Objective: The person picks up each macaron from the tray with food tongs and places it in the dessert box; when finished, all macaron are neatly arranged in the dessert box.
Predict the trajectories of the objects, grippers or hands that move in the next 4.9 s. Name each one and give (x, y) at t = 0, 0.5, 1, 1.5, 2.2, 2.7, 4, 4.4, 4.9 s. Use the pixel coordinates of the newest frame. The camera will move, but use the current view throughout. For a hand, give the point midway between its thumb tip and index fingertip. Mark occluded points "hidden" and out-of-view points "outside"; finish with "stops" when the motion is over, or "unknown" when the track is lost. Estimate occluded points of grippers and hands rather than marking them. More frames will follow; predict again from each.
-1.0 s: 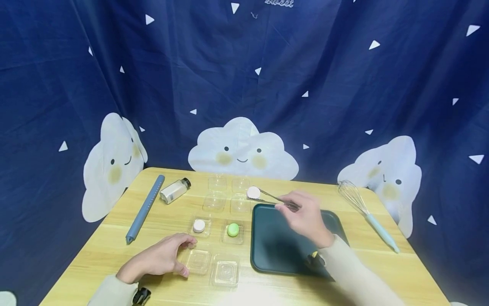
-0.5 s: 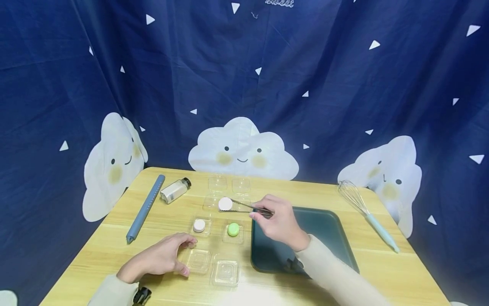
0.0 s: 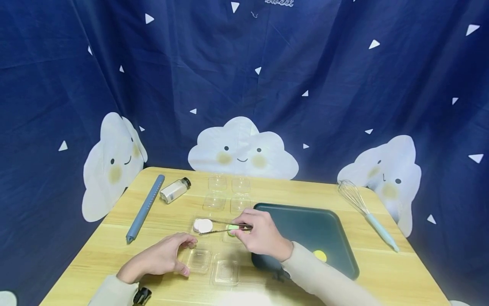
metal food tongs: (225, 227) (217, 247) (213, 254) (213, 253) (214, 252) (214, 253) (271, 214) (301, 210) (329, 232)
pale pink macaron: (205, 225) (199, 251) (200, 259) (199, 258) (200, 258) (200, 258) (203, 256) hidden hidden
left hand: (193, 259) (193, 260) (193, 259) (192, 260) (193, 259) (193, 258) (215, 249) (222, 261) (223, 267)
right hand: (229, 231) (221, 249) (219, 256) (220, 256) (220, 255) (221, 255) (271, 217) (302, 214) (331, 235)

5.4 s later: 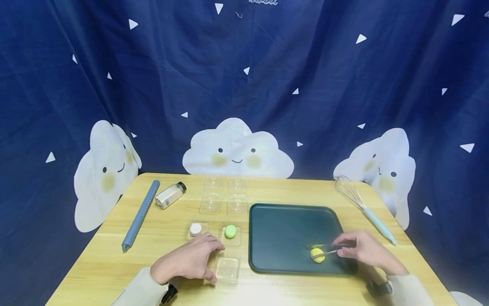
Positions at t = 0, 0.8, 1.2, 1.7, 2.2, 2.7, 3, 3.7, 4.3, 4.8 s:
metal food tongs: (332, 249) (333, 251) (330, 248) (323, 230) (300, 208) (278, 211) (267, 216) (248, 245) (242, 253) (242, 253)
yellow macaron: (317, 255) (315, 254) (312, 251) (305, 229) (282, 205) (260, 210) (249, 216) (231, 250) (228, 259) (229, 259)
right hand: (334, 251) (335, 253) (332, 250) (326, 231) (302, 211) (280, 214) (269, 220) (250, 246) (244, 254) (244, 255)

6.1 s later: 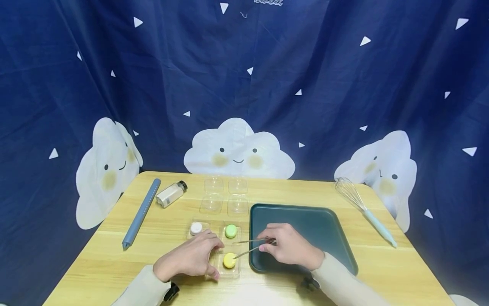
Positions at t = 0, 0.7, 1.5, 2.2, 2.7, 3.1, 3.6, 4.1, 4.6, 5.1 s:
metal food tongs: (253, 246) (274, 221) (323, 200) (356, 200) (360, 211) (359, 220) (358, 226) stops
right hand: (256, 246) (279, 225) (330, 206) (361, 204) (366, 216) (366, 222) (366, 227) stops

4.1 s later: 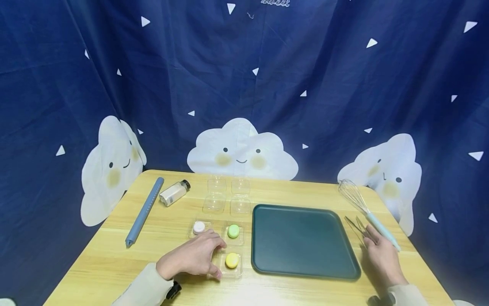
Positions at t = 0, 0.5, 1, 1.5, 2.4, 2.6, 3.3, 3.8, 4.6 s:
left hand: (222, 264) (222, 265) (223, 264) (224, 264) (214, 240) (206, 219) (195, 165) (204, 164) (213, 176)
right hand: (369, 231) (368, 232) (368, 233) (369, 231) (369, 212) (365, 202) (304, 158) (248, 152) (227, 176)

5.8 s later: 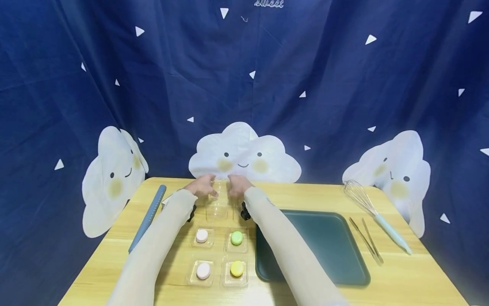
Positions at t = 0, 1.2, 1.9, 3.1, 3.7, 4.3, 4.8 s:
clear plastic box lid: (221, 189) (224, 174) (224, 169) (225, 180) (219, 190) (209, 214) (203, 228)
left hand: (215, 185) (217, 168) (217, 170) (218, 178) (212, 190) (203, 215) (197, 228)
right hand: (227, 186) (228, 173) (227, 166) (225, 177) (219, 189) (210, 217) (205, 229)

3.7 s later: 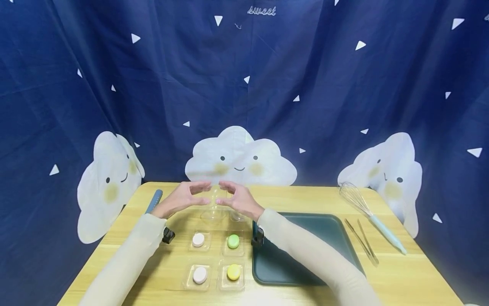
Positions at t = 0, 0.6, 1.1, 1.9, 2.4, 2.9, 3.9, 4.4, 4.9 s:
clear plastic box lid: (215, 193) (205, 217) (199, 231) (199, 235) (198, 237) stops
left hand: (208, 193) (198, 218) (193, 232) (194, 236) (194, 238) (194, 239) (196, 214) (207, 183) (216, 165)
right hand: (215, 192) (206, 220) (200, 232) (201, 238) (202, 239) (202, 240) (199, 220) (216, 181) (239, 161)

